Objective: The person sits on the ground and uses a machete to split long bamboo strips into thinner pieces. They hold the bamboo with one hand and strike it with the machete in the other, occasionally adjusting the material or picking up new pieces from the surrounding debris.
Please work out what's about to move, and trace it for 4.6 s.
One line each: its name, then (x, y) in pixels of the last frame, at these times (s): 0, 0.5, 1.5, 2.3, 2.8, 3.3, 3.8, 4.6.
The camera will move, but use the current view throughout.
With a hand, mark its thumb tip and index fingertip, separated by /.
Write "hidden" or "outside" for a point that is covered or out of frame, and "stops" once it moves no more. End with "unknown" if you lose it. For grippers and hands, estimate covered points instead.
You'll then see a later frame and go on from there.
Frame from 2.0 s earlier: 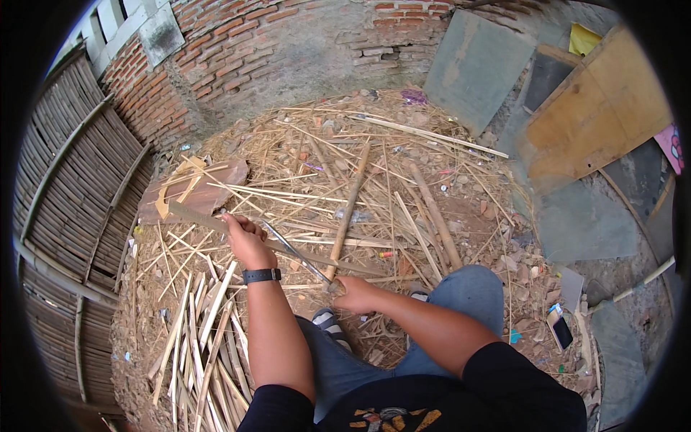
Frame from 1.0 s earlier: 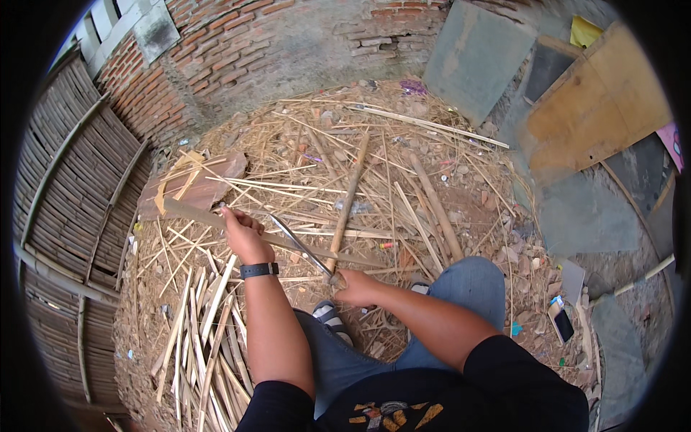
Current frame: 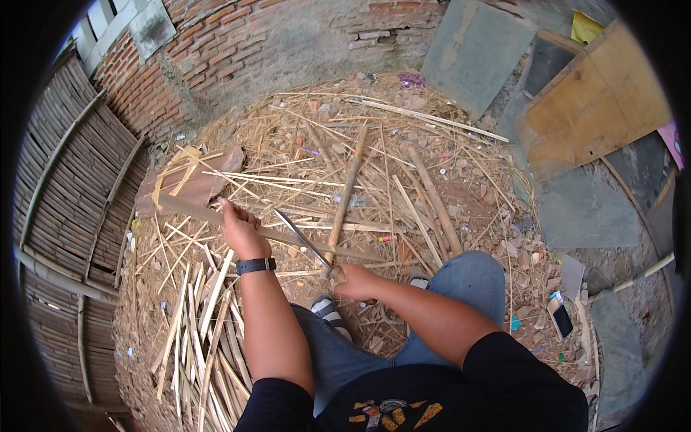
machete with wooden handle: (316, 254) (319, 252) (330, 254) (330, 254) (324, 251) (319, 251) stops
right hand: (336, 290)/(337, 275) (339, 288)/(342, 266) (343, 288)/(349, 275) (344, 288)/(350, 276) (346, 282)/(347, 264) (344, 284)/(342, 267) (343, 285)/(343, 270) (338, 287)/(337, 273)

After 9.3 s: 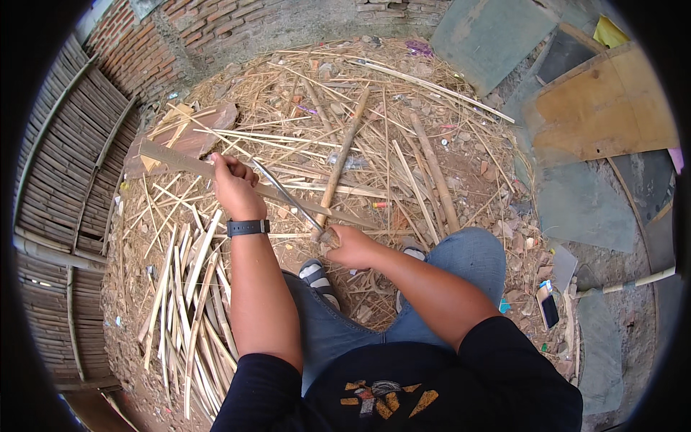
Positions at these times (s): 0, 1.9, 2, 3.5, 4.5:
machete with wooden handle: (306, 215) (304, 210) (305, 210) (303, 208) (395, 113)
long flat bamboo strip: (258, 188) (258, 186) (260, 185) (259, 183) (161, 314)
left hand: (212, 155)/(232, 163) (217, 151)/(238, 160) (217, 152)/(238, 160) (220, 147)/(241, 158) (169, 318)/(155, 317)
right hand: (330, 254)/(328, 236) (329, 252)/(327, 233) (329, 251)/(327, 232) (324, 252)/(327, 234) (377, 189)/(378, 169)

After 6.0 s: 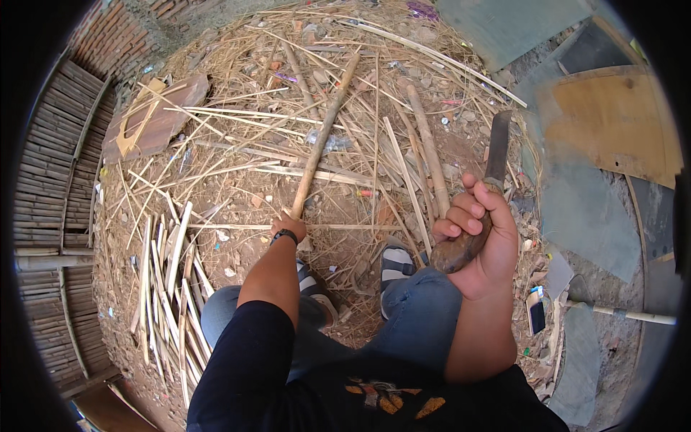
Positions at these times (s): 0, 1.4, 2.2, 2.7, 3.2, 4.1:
machete with wooden handle: (492, 178) (521, 207) (528, 204) (534, 207) (541, 212) (541, 212)
round bamboo pole: (324, 134) (343, 138) stops
left hand: (303, 223)/(283, 217) (362, 234)/(351, 217) (411, 242)/(402, 228) (402, 243)/(396, 241) (377, 240)/(374, 236) (418, 251)/(403, 239)
right hand: (484, 187)/(475, 181) (513, 200)/(507, 202) (527, 208)/(519, 197) (531, 211)/(525, 200) (538, 210)/(531, 205) (537, 211)/(531, 203)

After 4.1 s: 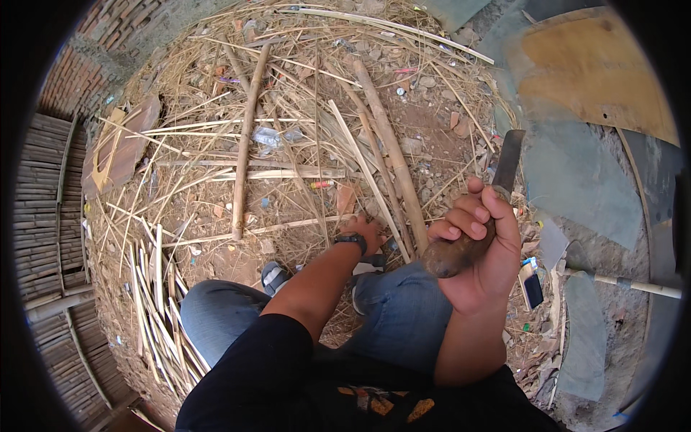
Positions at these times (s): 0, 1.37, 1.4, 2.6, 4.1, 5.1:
machete with wooden handle: (499, 192) (485, 187) (484, 187) (495, 187) (466, 177) (461, 134)
pale split bamboo strip: (283, 173) (283, 173) (283, 173) (283, 173) (199, 142) (247, 264)
left hand: (385, 238)/(369, 227) (340, 221)/(331, 201) (347, 221)/(339, 201) (328, 215)/(320, 203) (183, 111)/(184, 116) (191, 215)/(196, 205)
right hand: (493, 192)/(483, 181) (492, 187)/(467, 175) (492, 186)/(466, 175) (508, 188)/(482, 176) (450, 166)/(450, 178) (410, 179)/(429, 169)

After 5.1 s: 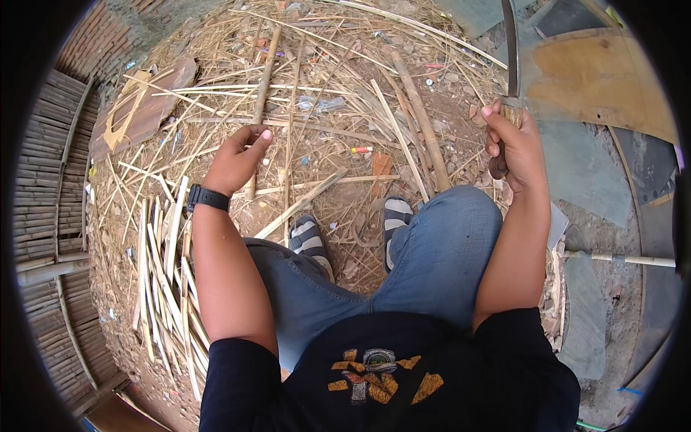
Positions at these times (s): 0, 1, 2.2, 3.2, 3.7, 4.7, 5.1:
machete with wooden handle: (512, 92) (410, 186) (418, 134) (337, 75) (280, 156) (342, 68) (418, 58)
brown bamboo slat with pale inner face: (411, 130) (411, 130) (394, 118) (259, 149) (231, 153) (247, 122) (293, 103)
left hand: (268, 133)/(265, 132) (201, 174)/(210, 168) (184, 141)/(197, 136) (157, 117)/(201, 110) (113, 179)/(158, 158) (113, 184)/(135, 162) (143, 155)/(153, 152)
right hand: (482, 114)/(489, 113) (420, 202)/(426, 197) (435, 181)/(435, 170) (371, 125)/(380, 102) (313, 196)/(317, 173) (330, 125)/(333, 112) (376, 90)/(375, 77)

